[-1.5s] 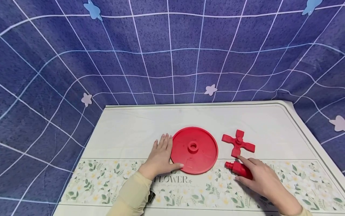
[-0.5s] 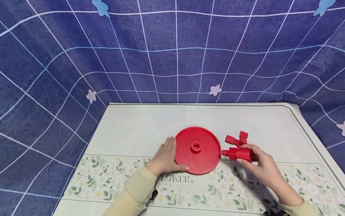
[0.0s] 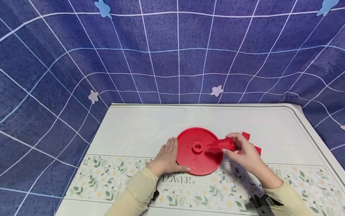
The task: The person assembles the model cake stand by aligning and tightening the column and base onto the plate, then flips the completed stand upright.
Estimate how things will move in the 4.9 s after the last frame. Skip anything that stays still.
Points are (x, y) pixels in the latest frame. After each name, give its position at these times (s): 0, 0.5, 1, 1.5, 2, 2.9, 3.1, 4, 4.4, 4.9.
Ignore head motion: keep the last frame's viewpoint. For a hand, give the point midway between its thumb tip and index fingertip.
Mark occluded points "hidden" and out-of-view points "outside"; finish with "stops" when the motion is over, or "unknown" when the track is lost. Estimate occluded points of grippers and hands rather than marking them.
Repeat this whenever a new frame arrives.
red cylindrical column: (223, 145) (209, 141) (205, 142) (202, 143) stops
right hand: (220, 145) (206, 139) (200, 139) (197, 138) (193, 141) (193, 137) (193, 136) (193, 141) stops

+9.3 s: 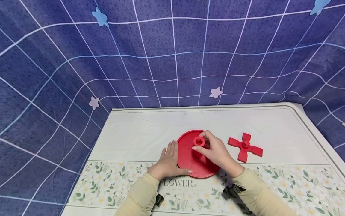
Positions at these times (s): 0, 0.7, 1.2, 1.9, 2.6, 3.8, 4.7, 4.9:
red cross-shaped base: (245, 146) (245, 146) (245, 146) (245, 146) (245, 146) (239, 141) (212, 140) (209, 140)
right hand: (193, 144) (193, 140) (193, 142) (193, 142) (237, 137) (248, 144) (208, 133) (202, 133)

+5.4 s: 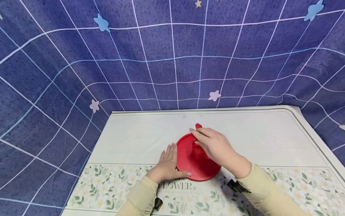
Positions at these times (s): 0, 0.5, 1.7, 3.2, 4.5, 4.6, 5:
right hand: (189, 137) (181, 147) (208, 147) (210, 141) (209, 139) (210, 140) (209, 146)

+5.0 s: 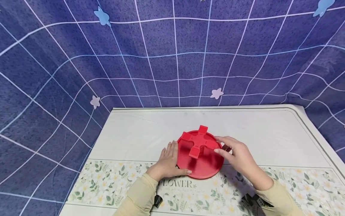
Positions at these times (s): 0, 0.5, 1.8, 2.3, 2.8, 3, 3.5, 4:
right hand: (211, 145) (200, 153) (211, 147) (205, 153) (204, 155) stops

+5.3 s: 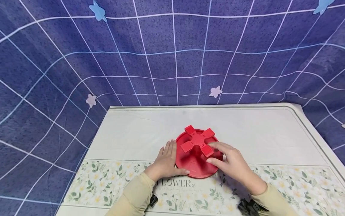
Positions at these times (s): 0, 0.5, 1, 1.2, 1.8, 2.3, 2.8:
red round plate: (197, 158) (198, 158) (198, 157) (199, 156) (199, 154) (198, 154) (198, 150)
red cylindrical column: (197, 151) (197, 150) (198, 148) (198, 147) (198, 143) (197, 141) (197, 138)
red cross-shaped base: (198, 139) (198, 139) (198, 137) (198, 134) (198, 128) (198, 123) (196, 120)
left hand: (179, 156) (176, 156) (177, 153) (176, 152) (175, 150) (171, 149) (169, 146)
right hand: (204, 152) (211, 156) (212, 154) (214, 152) (217, 151) (216, 151) (216, 147)

